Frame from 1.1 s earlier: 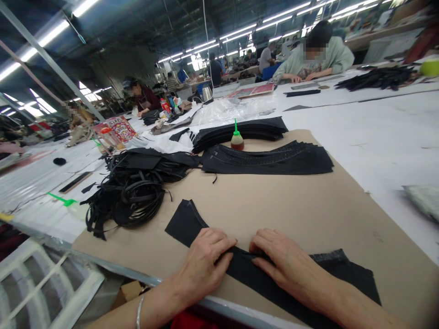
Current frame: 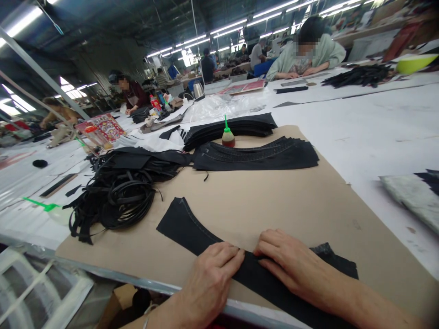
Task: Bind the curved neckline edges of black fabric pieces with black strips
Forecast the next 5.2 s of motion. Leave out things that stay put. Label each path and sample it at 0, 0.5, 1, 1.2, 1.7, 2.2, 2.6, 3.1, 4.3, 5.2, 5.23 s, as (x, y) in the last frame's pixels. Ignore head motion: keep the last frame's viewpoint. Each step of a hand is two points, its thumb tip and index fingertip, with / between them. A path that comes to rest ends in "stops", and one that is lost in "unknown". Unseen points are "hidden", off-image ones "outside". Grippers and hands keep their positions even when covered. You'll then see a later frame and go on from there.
black curved fabric piece: (250, 271) (257, 276) (266, 278) (265, 278) (268, 278) (256, 274) (255, 273) (251, 270) stops
left hand: (233, 264)/(249, 254) (248, 260)/(263, 257) (249, 275)/(267, 260) (250, 267)/(269, 255) (257, 283)/(277, 268) (269, 266)/(292, 265) (277, 283)/(294, 266) (288, 275)/(305, 265) (291, 283)/(320, 264) (292, 280)/(322, 263) (292, 280)/(322, 263)
right hand: (262, 259)/(260, 266) (270, 261)/(265, 267) (282, 263)/(285, 268) (288, 266)/(289, 272) (290, 267)/(294, 272) (294, 270)/(292, 268) (305, 270)/(302, 275) (313, 270)/(306, 275) (335, 271)/(318, 269) (352, 272)/(326, 267) (352, 272)/(327, 267)

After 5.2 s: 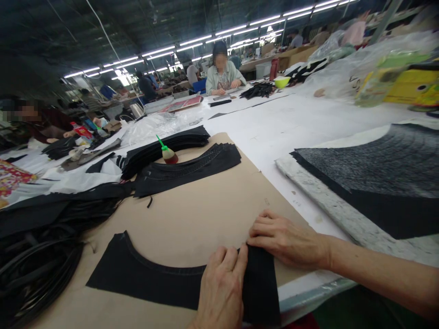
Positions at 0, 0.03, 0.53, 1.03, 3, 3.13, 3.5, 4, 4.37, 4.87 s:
black curved fabric piece: (189, 286) (189, 286) (188, 286) (188, 288) (189, 225) (193, 193) (191, 174) stops
black curved fabric piece: hidden hidden hidden hidden hidden hidden hidden (347, 186) (352, 192) (364, 193)
left hand: (229, 273)/(247, 245) (229, 273)/(247, 244) (231, 269)/(248, 245) (235, 267)/(247, 245) (111, 222)/(109, 225) (117, 194)/(113, 192) (159, 182)/(160, 174) (198, 188)/(201, 183) (324, 192)/(355, 182) (354, 189)/(362, 196)
right hand: (259, 243)/(248, 247) (259, 243)/(248, 247) (274, 237)/(249, 236) (276, 255)/(248, 245) unknown

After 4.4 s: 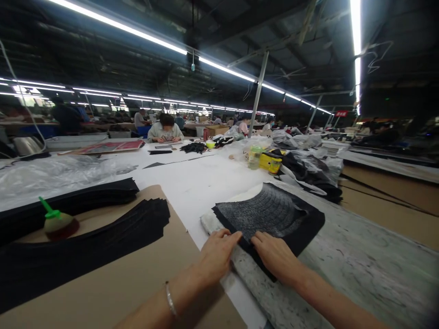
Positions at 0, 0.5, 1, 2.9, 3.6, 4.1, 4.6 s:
black curved fabric piece: (246, 243) (252, 243) (256, 245) (275, 267) hidden hidden hidden
left hand: (226, 251)/(242, 238) (243, 244)/(249, 249) (238, 240)/(243, 231) (281, 241)/(267, 245) unknown
right hand: (261, 246)/(255, 249) (270, 241)/(267, 245) (274, 239)/(272, 242) (279, 249)/(277, 252) unknown

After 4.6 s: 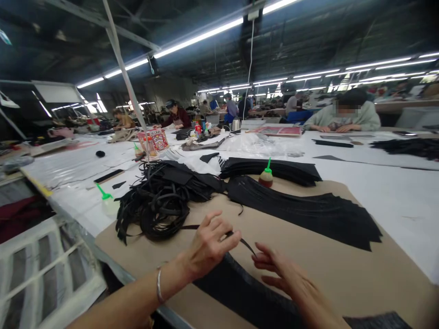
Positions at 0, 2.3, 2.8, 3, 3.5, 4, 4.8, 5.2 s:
thin black strip: (237, 236) hidden outside outside (295, 320) (286, 308) (282, 304) (280, 302)
left hand: (229, 235)/(240, 235) outside outside outside (273, 304)/(274, 311) (265, 289)/(268, 298) (262, 286)/(265, 293) (261, 286)/(265, 294)

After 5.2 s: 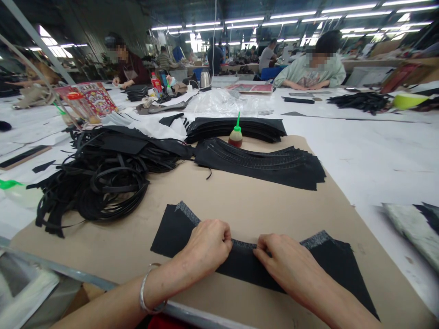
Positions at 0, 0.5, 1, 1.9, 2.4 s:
thin black strip: (242, 249) (242, 248) (250, 251) (256, 253) (255, 252)
left hand: (225, 240)/(229, 246) (225, 239)/(231, 234) (245, 272)/(258, 259) (238, 275)/(255, 255) (237, 275)/(254, 256)
right hand: (263, 247)/(265, 262) (261, 248)/(266, 253) (262, 250)/(268, 254) (267, 249)/(268, 258) (268, 251)/(268, 260)

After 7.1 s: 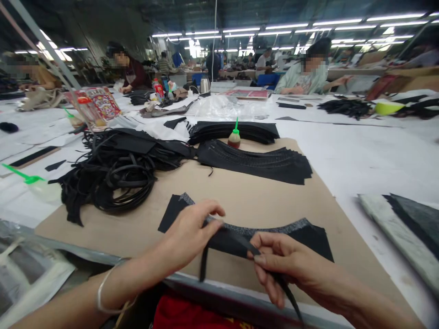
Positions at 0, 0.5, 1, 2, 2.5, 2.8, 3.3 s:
thin black strip: (240, 239) (274, 199) (283, 206) (241, 236) (246, 236) stops
left hand: (220, 226)/(224, 228) (268, 240)/(271, 211) (264, 207)/(278, 216) (223, 227)/(225, 232) (226, 228)/(229, 230) stops
right hand: (253, 255)/(256, 263) (263, 233)/(259, 228) (322, 213)/(301, 178) (262, 233)/(265, 247) (267, 233)/(270, 247) stops

